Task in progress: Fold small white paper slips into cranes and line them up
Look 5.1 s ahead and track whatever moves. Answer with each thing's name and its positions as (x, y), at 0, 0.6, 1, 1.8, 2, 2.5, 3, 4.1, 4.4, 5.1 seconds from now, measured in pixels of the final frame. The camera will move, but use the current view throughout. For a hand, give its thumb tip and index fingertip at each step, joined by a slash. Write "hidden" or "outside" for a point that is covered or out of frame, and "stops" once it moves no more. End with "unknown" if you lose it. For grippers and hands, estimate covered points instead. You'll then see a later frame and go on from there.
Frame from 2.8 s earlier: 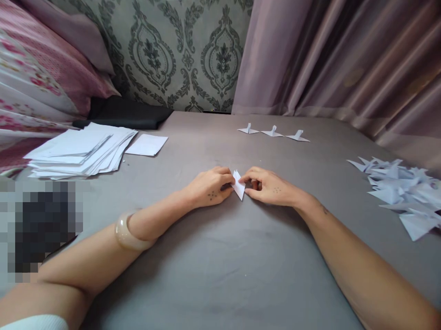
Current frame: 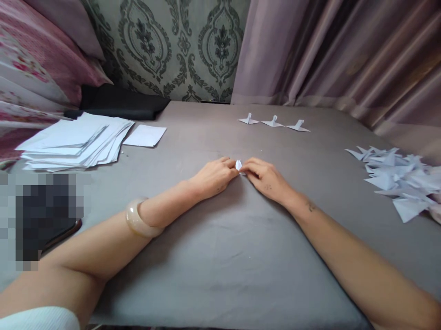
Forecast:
white origami paper crane: (238, 166) (238, 169) (236, 170) (239, 167) (238, 168) (239, 173) (240, 176) (230, 170) stops
left hand: (232, 175)/(237, 177) (225, 181)/(236, 180) (223, 179)/(233, 179) (221, 176)/(234, 173) (222, 176)/(237, 172) (232, 177)/(237, 172) (237, 173)/(236, 176) (228, 166)/(228, 170) (223, 170)/(228, 167) (201, 156)/(211, 153)
right hand: (247, 173)/(238, 174) (252, 183)/(235, 174) (252, 182)/(239, 176) (247, 178)/(242, 167) (249, 180)/(241, 167) (250, 185)/(236, 180) (259, 176)/(250, 171) (236, 169)/(233, 171) (243, 172)/(237, 166) (253, 163)/(244, 160)

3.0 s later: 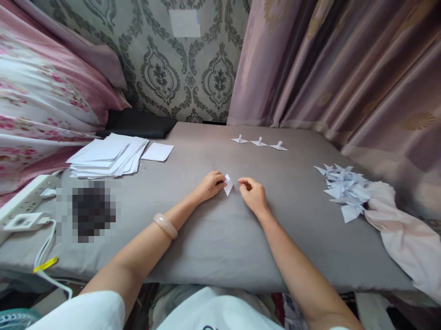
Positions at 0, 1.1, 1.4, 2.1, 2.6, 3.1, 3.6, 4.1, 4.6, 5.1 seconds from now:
left hand: (226, 183)/(225, 185) (219, 177)/(219, 180) (215, 180)/(220, 178) (200, 170)/(207, 168) (201, 171)/(208, 168) (217, 180)/(219, 176) (217, 178)/(218, 175) (222, 181)/(222, 179) (222, 180)/(223, 180) (220, 183)/(220, 183)
right hand: (242, 186)/(236, 182) (225, 180)/(224, 181) (231, 182)/(226, 178) (238, 176)/(232, 173) (237, 178)/(230, 174) (236, 178)/(229, 174) (239, 173)/(232, 170) (234, 179)/(221, 174) (234, 179)/(222, 172) (236, 176)/(230, 168)

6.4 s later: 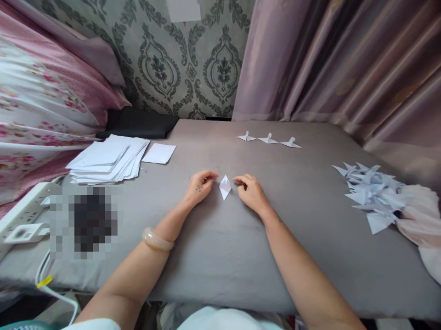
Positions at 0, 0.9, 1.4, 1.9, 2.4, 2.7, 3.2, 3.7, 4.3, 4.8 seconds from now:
left hand: (208, 182)/(218, 177) (208, 182)/(219, 179) (212, 188)/(224, 181) (221, 190)/(227, 182) (212, 188)/(223, 178) (225, 186)/(227, 180) (228, 185)/(227, 185) (227, 185)/(228, 186) stops
right hand: (244, 187)/(233, 181) (240, 189)/(231, 183) (230, 190)/(229, 186) (231, 187)/(228, 187) (244, 184)/(237, 178) (243, 183)/(238, 180) (236, 188)/(231, 184) (235, 188)/(230, 186) (228, 179)/(228, 187) (228, 180)/(227, 185)

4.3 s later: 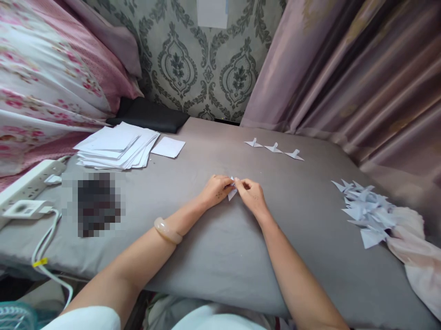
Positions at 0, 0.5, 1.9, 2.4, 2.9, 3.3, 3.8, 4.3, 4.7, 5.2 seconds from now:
left hand: (233, 186)/(233, 189) (235, 186)/(236, 189) (236, 185)/(237, 187) (235, 185)/(237, 188) (235, 182)/(236, 186) (233, 187)/(234, 184) (226, 184)/(226, 179) (219, 179)/(222, 179) (225, 189)/(226, 187) (230, 186)/(231, 186)
right hand: (236, 180)/(234, 188) (236, 182)/(233, 186) (236, 185)/(237, 188) (237, 185)/(239, 188) (238, 185)/(236, 183) (240, 183)/(237, 185) (241, 185)/(238, 185) (233, 190)/(233, 188) (239, 189)/(234, 188) (239, 188)/(235, 186)

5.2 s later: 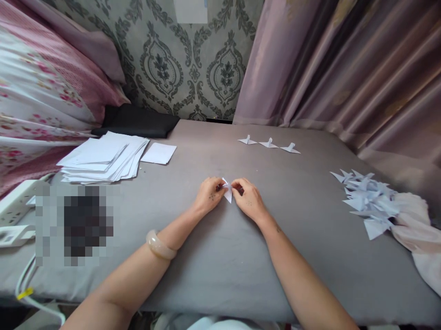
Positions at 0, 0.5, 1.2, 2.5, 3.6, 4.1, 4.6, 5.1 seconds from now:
white origami paper crane: (228, 191) (226, 190) (226, 191) (228, 191) (229, 190) (223, 185) (218, 178) (217, 177)
left hand: (225, 189)/(226, 188) (226, 188)/(228, 188) (226, 188)/(229, 189) (229, 187)/(231, 188) (229, 186)/(232, 188) (222, 184)/(222, 179) (214, 178)/(212, 181) (213, 178)/(211, 180)

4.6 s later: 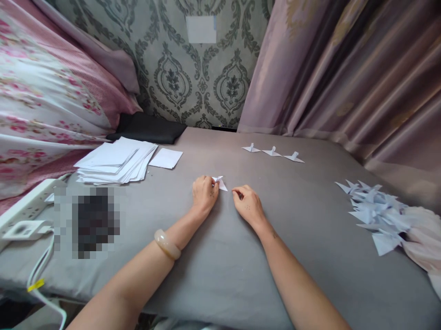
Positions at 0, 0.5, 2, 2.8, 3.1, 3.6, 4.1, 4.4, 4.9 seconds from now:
white origami paper crane: (220, 183) (220, 182) (232, 145) stops
left hand: (217, 182)/(215, 186) (216, 183)/(214, 184) (232, 144)/(228, 147) (227, 161)/(220, 165) (214, 187)/(211, 184) (207, 184)/(207, 185) (200, 182)/(200, 184) (204, 182)/(205, 183) (170, 155)/(168, 151)

